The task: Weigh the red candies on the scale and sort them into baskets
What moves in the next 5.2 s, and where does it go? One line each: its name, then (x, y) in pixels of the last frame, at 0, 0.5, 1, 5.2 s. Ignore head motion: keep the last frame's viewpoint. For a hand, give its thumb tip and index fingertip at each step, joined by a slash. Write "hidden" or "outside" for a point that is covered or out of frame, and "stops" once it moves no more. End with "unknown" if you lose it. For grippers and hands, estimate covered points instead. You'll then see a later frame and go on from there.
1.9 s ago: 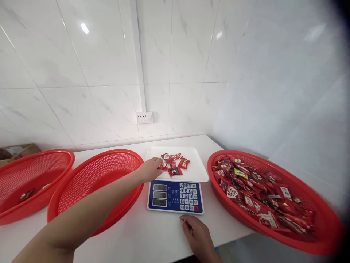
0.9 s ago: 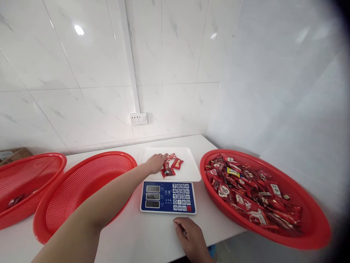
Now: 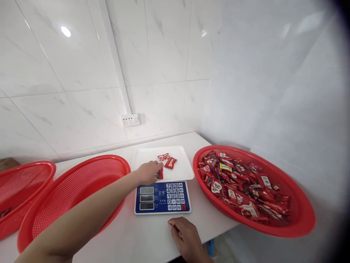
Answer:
red and black candy: (159, 173) (158, 169) (113, 181) hidden
left hand: (156, 177)/(164, 168) (154, 173)/(160, 171) (123, 172)/(125, 166) (130, 181)/(136, 183)
right hand: (173, 225)/(168, 227) (172, 225)/(168, 229) (172, 226)/(168, 230) (235, 203)/(242, 180)

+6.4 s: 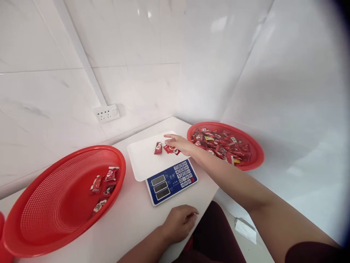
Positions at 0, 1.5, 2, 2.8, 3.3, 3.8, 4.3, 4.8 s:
orange-red candy: hidden hidden hidden hidden hidden hidden (179, 140) (171, 159)
left hand: (195, 216)/(201, 216) (195, 211)/(196, 209) (195, 210)/(196, 209) (194, 209)/(196, 209) (193, 211)/(196, 210) stops
right hand: (165, 143)/(163, 137) (202, 139)/(201, 137) (223, 134)/(219, 133) (222, 137)/(219, 133) (207, 135)/(206, 138) (209, 137)/(209, 137) (173, 142)/(172, 138) (186, 142)/(182, 136)

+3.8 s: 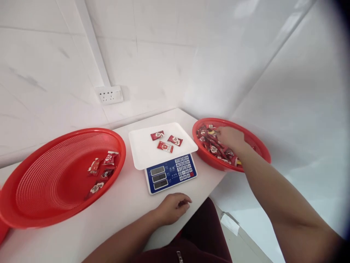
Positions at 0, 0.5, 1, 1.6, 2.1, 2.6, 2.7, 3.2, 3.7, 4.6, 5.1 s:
orange-red candy: hidden (184, 133) (172, 152) stops
square red candy with gold lettering: hidden hidden hidden hidden hidden (228, 136) (226, 135) (184, 137) (146, 152) stops
left hand: (189, 207)/(193, 204) (189, 207)/(193, 205) (188, 207)/(193, 205) (189, 207)/(194, 205) (188, 207)/(193, 205) (189, 205)/(193, 204) (189, 205)/(193, 205) (189, 205)/(193, 204) (188, 207)/(193, 204) (190, 204)/(195, 204) (186, 194)/(191, 191)
right hand: (216, 134)/(216, 134) (178, 134)/(177, 130) (191, 136)/(188, 130) unknown

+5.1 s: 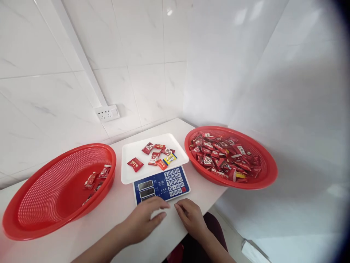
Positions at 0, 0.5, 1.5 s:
left hand: (165, 213)/(172, 209) (159, 153)/(163, 152) (152, 148)/(150, 142)

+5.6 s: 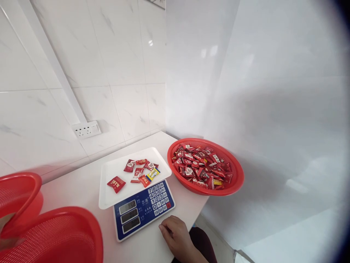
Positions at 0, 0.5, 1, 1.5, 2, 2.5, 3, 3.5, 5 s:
dark red candy with white emblem: (130, 166) (130, 166) (130, 166) (130, 166) (130, 166) (128, 166) (72, 206) (72, 206) hidden
red candy with white edge: (137, 175) (137, 175) (137, 175) (137, 175) (137, 175) (137, 175) (137, 175) (137, 175) (83, 185)

